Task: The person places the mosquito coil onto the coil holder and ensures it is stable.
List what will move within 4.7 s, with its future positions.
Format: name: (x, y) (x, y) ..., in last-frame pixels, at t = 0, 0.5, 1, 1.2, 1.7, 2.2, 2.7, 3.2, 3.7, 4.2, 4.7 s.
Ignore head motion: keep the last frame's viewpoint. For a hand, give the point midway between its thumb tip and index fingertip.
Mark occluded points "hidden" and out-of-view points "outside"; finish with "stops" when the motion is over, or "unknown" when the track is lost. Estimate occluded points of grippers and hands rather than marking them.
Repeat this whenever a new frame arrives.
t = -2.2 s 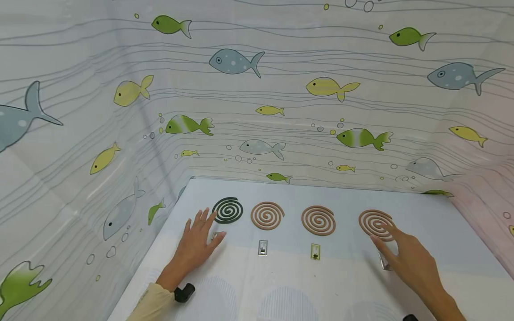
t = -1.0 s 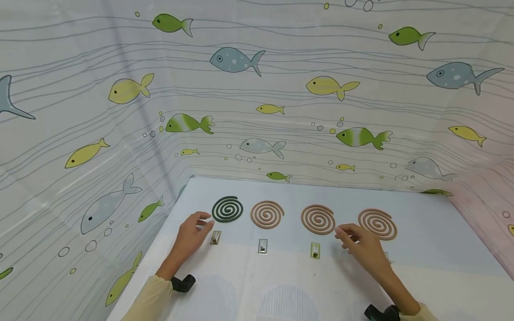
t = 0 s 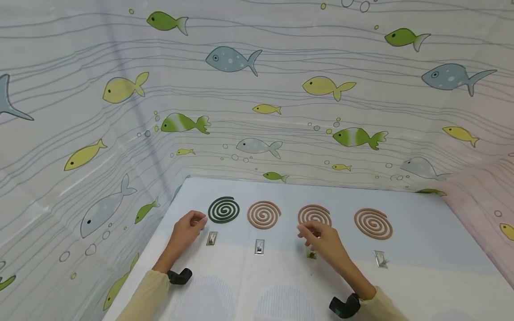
left hand: (200, 218) (201, 215) (201, 209) (202, 208) (203, 210) (204, 211) (206, 210) (205, 210) (209, 210) (205, 210) (202, 206)
right hand: (294, 229) (276, 227) (262, 224) (257, 222) (241, 217) (231, 214) (228, 210) stops

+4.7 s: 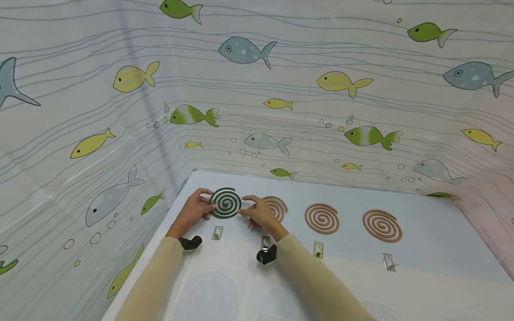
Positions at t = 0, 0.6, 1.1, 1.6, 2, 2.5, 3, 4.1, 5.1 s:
dark green mosquito coil: (226, 203) (227, 205) (227, 205) (228, 206) (228, 207) (227, 208) (227, 210) (222, 219) (219, 227)
left hand: (209, 200) (212, 203) (211, 203) (212, 204) (212, 205) (211, 206) (210, 207) (207, 216) (207, 224)
right hand: (235, 206) (236, 206) (236, 206) (234, 205) (231, 206) (229, 206) (228, 207) (222, 220) (219, 229)

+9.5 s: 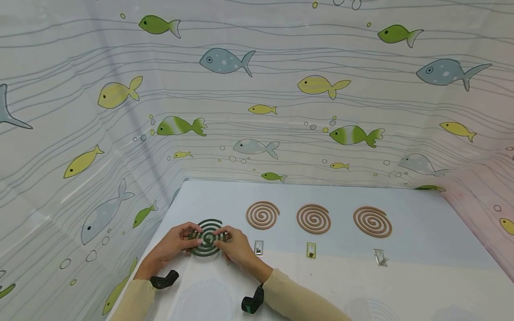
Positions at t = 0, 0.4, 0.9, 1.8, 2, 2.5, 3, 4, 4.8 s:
left hand: (196, 238) (196, 238) (195, 239) (197, 240) (197, 240) (194, 239) (190, 237) (194, 225) (212, 216)
right hand: (208, 240) (207, 240) (206, 240) (206, 241) (206, 241) (209, 239) (214, 234) (226, 223) (245, 213)

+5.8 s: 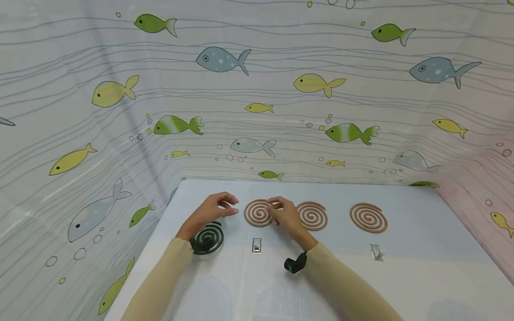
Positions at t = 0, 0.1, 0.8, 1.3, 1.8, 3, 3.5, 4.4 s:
left hand: (232, 209) (234, 208) (242, 206) (243, 211) (245, 214) (247, 210) (247, 208) (247, 204)

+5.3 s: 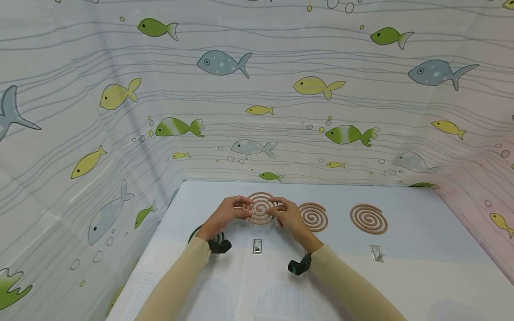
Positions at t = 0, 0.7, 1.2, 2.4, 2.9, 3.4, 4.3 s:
brown mosquito coil: (260, 209) (261, 213) (261, 215) (261, 226) (258, 230) (257, 233) (256, 240)
left hand: (248, 209) (248, 214) (249, 216) (248, 229) (246, 230) (244, 233) (243, 242)
right hand: (262, 206) (263, 210) (264, 213) (263, 223) (261, 227) (260, 230) (259, 239)

